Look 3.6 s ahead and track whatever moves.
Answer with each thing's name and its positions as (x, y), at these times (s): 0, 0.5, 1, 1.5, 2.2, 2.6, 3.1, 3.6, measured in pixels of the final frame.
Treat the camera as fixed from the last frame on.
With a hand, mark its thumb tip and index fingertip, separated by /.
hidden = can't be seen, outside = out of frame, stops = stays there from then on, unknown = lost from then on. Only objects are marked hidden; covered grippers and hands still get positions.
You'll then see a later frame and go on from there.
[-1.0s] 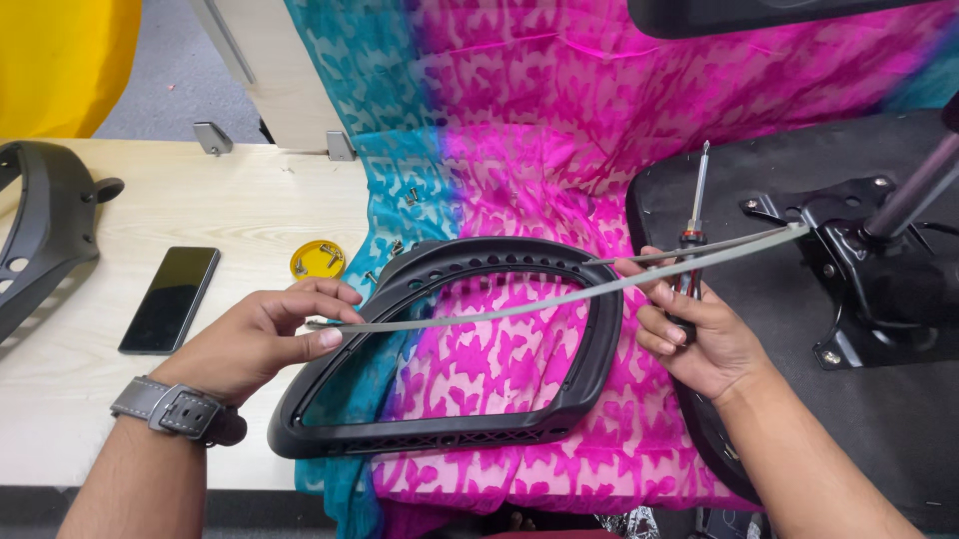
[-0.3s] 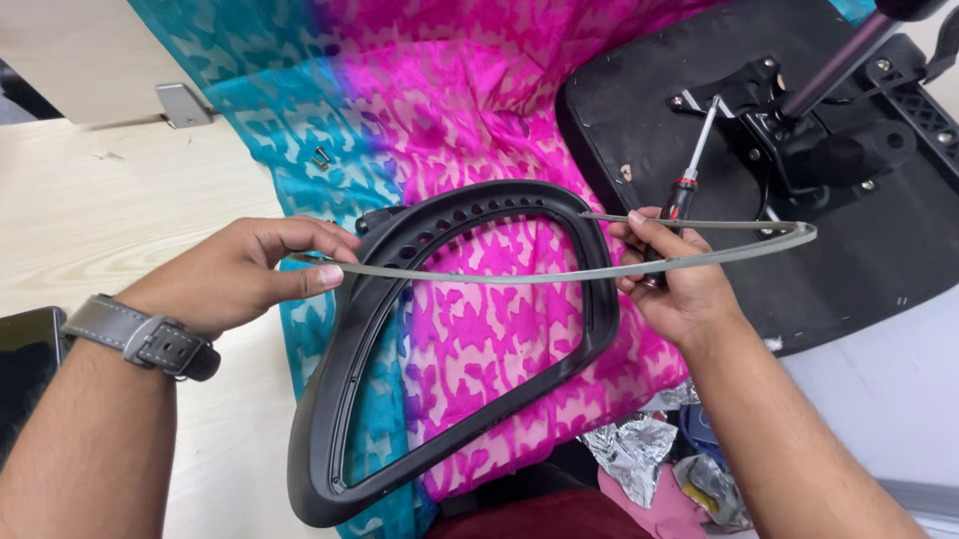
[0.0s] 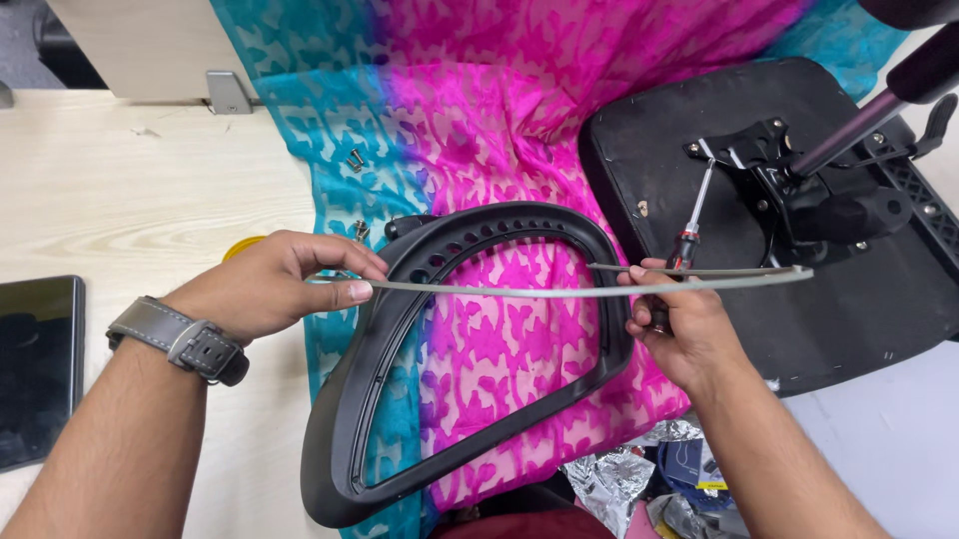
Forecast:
curved grey plastic trim strip: (622, 290) (461, 232) (468, 244) (464, 248) (461, 256) (457, 256) (446, 255) (443, 258)
screwdriver with red and black handle: (688, 240) (638, 242) (599, 257) (597, 252) (587, 242) (584, 247) (583, 252) (563, 250)
left hand: (370, 288)/(380, 283) (389, 329)/(377, 335) (391, 334)/(371, 330) (398, 341)/(384, 304) (602, 339)/(573, 297) (613, 340)/(588, 297) (594, 329)/(589, 326) (588, 330)/(582, 343)
right hand: (642, 271)/(648, 265) (614, 277)/(627, 292) (595, 287)/(618, 313) (598, 285)/(626, 294) (587, 282)/(602, 279) (588, 288)/(598, 283) (587, 292)/(594, 280) (576, 280)/(573, 238)

